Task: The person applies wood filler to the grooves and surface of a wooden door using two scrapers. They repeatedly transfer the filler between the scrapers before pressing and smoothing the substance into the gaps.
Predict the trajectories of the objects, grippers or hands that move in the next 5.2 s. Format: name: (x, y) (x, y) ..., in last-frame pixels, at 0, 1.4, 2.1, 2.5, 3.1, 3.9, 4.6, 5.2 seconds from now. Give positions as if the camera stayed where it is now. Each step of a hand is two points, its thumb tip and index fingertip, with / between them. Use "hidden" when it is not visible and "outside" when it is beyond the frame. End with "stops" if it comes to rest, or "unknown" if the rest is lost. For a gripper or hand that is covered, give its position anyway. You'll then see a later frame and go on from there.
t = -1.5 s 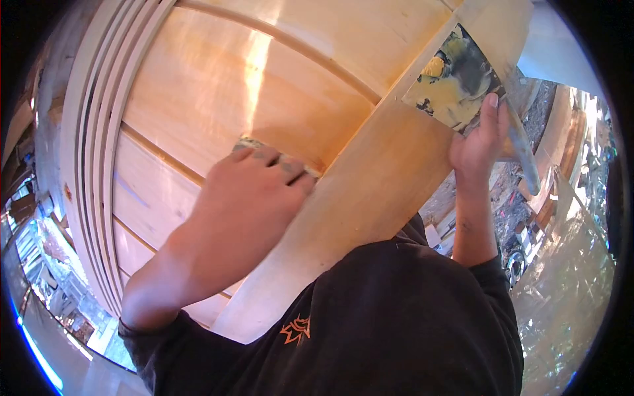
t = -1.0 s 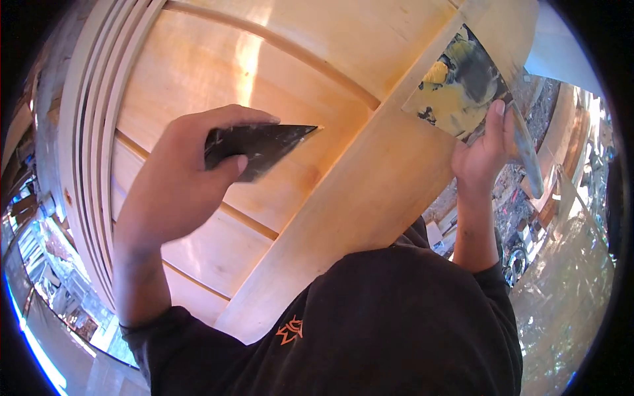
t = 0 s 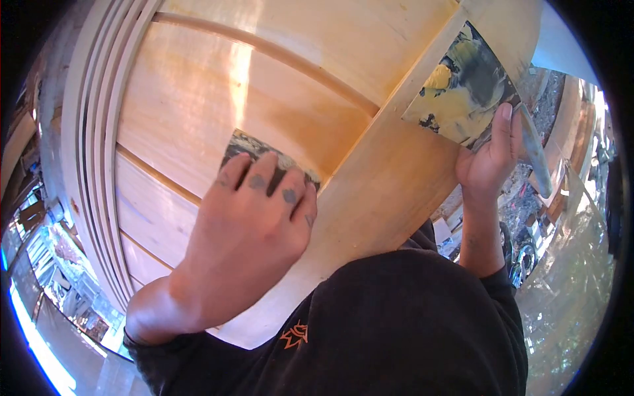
dark metal scraper with thin filler residue: (262, 163) (250, 191) (241, 207) (233, 237) (215, 246) (216, 250) (227, 215) (206, 228)
left hand: (285, 216)/(299, 187) (274, 235)/(284, 213) (266, 248)/(279, 222) (253, 268)/(266, 252) (233, 274)/(250, 258) (224, 271)/(248, 242) (249, 256)/(270, 242) (240, 266)/(253, 254)

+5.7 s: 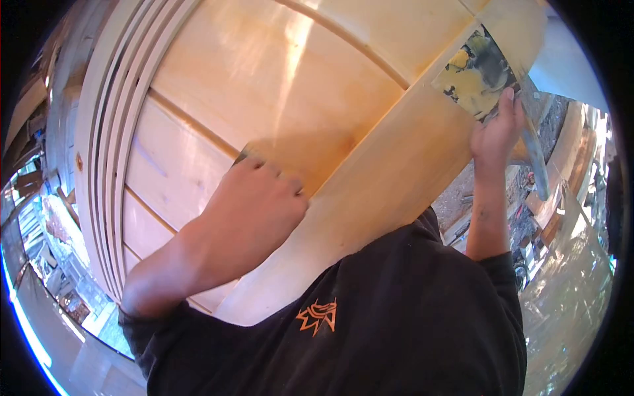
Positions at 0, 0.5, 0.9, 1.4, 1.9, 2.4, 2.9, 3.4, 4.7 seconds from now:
dark metal scraper with thin filler residue: (246, 156) (272, 122) (303, 85) (319, 142) (323, 60) (244, 185) (269, 214) (208, 263) (235, 312)
metal scraper loaded with yellow filler: (477, 74) (476, 74) (454, 85) (452, 131) (481, 115) (475, 110) (390, 158) (392, 183) (330, 205)
left hand: (280, 206)/(283, 205) (364, 79)/(376, 81) (295, 109)/(310, 63) (314, 183)/(345, 161) (352, 113)/(369, 110) (265, 225)/(276, 214) (284, 238)/(297, 231) (222, 276)/(216, 264) (250, 309)/(232, 311)
right hand: (508, 91)/(497, 79) (508, 89)/(495, 74) (493, 94)/(476, 69) (502, 129)/(475, 90) (512, 130)/(498, 106) (502, 115)/(489, 98) (440, 152)/(400, 114) (442, 179)/(412, 146) (354, 175)/(326, 172)

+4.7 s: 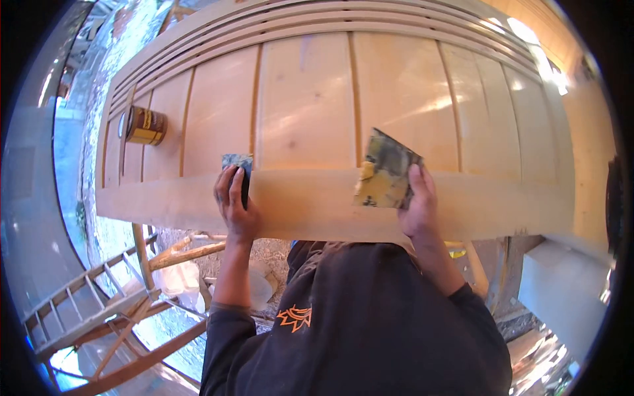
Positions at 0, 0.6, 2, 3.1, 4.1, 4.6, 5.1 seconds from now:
dark metal scraper with thin filler residue: (238, 174) (315, 206) (296, 200) (361, 243) (339, 186) (361, 193) (341, 195)
metal scraper loaded with yellow filler: (386, 171) (380, 193) (394, 176) (412, 188) (404, 195) (382, 195) (383, 188)
left hand: (246, 187)/(241, 170) (307, 201)/(310, 182) (278, 223)/(270, 199) (342, 261)/(368, 266) (321, 190)/(327, 174) (347, 224)/(376, 209) (335, 226)/(351, 215)
right hand: (416, 165)/(402, 155) (408, 167)/(383, 159) (427, 170)/(407, 158) (427, 172)/(401, 174) (428, 170)/(398, 168) (412, 176)/(385, 169) (412, 171)/(381, 163)

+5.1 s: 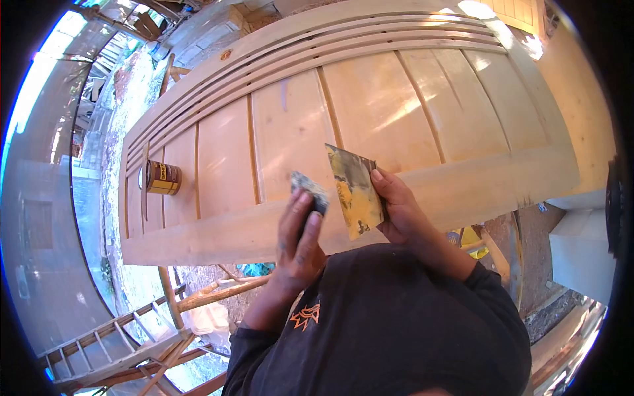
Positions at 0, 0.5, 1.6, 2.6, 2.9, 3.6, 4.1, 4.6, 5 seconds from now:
dark metal scraper with thin filler residue: (310, 196) (240, 205) (222, 219) (246, 187) (230, 179) (267, 166) (260, 155) (246, 202) (252, 201)
metal scraper loaded with yellow filler: (356, 189) (386, 176) (278, 196) (294, 160) (301, 163) (302, 166) (317, 149) (381, 115) (410, 107)
left hand: (313, 224)/(317, 208) (236, 232)/(241, 202) (210, 211)/(217, 213) (258, 206)/(248, 192) (207, 186)/(216, 172) (250, 165)/(258, 159) (243, 155)/(246, 148) (248, 217)/(256, 200) (258, 215)/(256, 199)
right hand: (376, 168)/(350, 169) (411, 168)/(401, 156) (280, 175)/(274, 177) (303, 143)/(294, 146) (313, 143)/(302, 146) (313, 150)/(305, 143) (330, 134)/(321, 127) (392, 104)/(388, 98) (414, 100)/(408, 94)

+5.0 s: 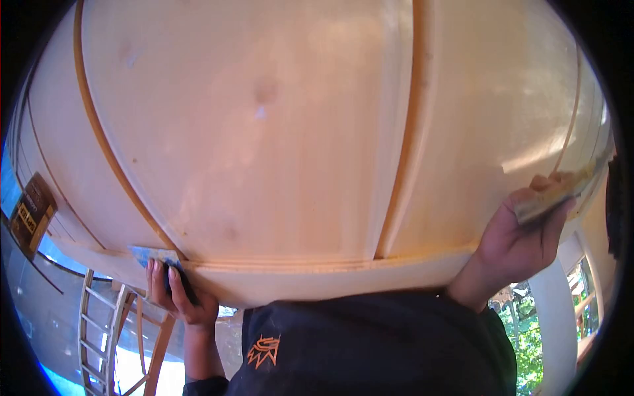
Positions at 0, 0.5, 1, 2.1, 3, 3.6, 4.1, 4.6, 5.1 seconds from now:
dark metal scraper with thin filler residue: (163, 264) (157, 266) (158, 264) (216, 321) (249, 302) (260, 289) (253, 295) (206, 260) (243, 287)
metal scraper loaded with yellow filler: (555, 194) (554, 224) (518, 177) (357, 242) (423, 186) (421, 180) (437, 177) (438, 160) (426, 166)
left hand: (185, 279)/(170, 268) (179, 277)/(163, 268) (174, 277)/(167, 259) (226, 338)/(270, 323) (268, 329)/(287, 302) (264, 327)/(298, 295) (275, 340)/(310, 311) (254, 317)/(258, 298) (254, 324)/(275, 287)
right hand: (571, 211)/(573, 168) (566, 215)/(572, 192) (539, 215)/(539, 163) (420, 238)/(402, 194) (479, 196)/(465, 167) (476, 186)/(459, 157) (484, 181)/(468, 149) (500, 167)/(491, 127) (494, 171)/(480, 131)

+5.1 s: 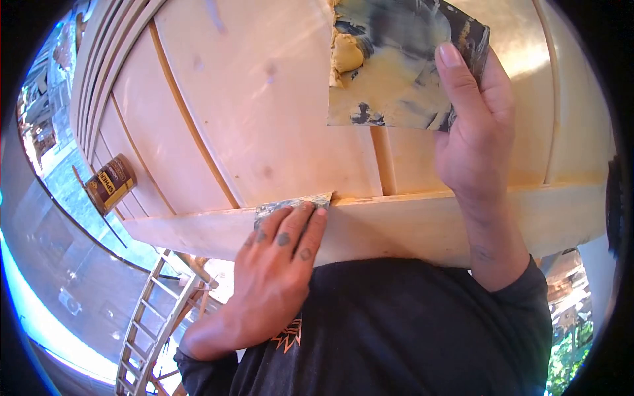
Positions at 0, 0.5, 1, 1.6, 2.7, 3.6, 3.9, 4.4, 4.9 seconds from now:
dark metal scraper with thin filler residue: (291, 211) (306, 235) (282, 172) (282, 213) (244, 177) (294, 224) (269, 208) (229, 180) (275, 144)
metal scraper loaded with yellow filler: (404, 65) (408, 58) (407, 61) (405, 61) (414, 60) (413, 56) (412, 55) (412, 57) (375, 79)
left hand: (297, 255)/(319, 212) (288, 244)/(323, 218) (318, 239)/(331, 214) (274, 250)/(300, 212) (280, 235)/(290, 214) (267, 231)/(307, 212) (243, 221)/(280, 209) (268, 232)/(275, 217) (262, 189)/(264, 176)
right hand: (455, 50)/(434, 32) (455, 50)/(435, 32) (457, 46)/(437, 26) (455, 52)/(436, 33) (463, 49)/(445, 33) (465, 45)/(443, 24) (466, 45)/(443, 25) (464, 44)/(440, 25) (424, 55)/(389, 39)

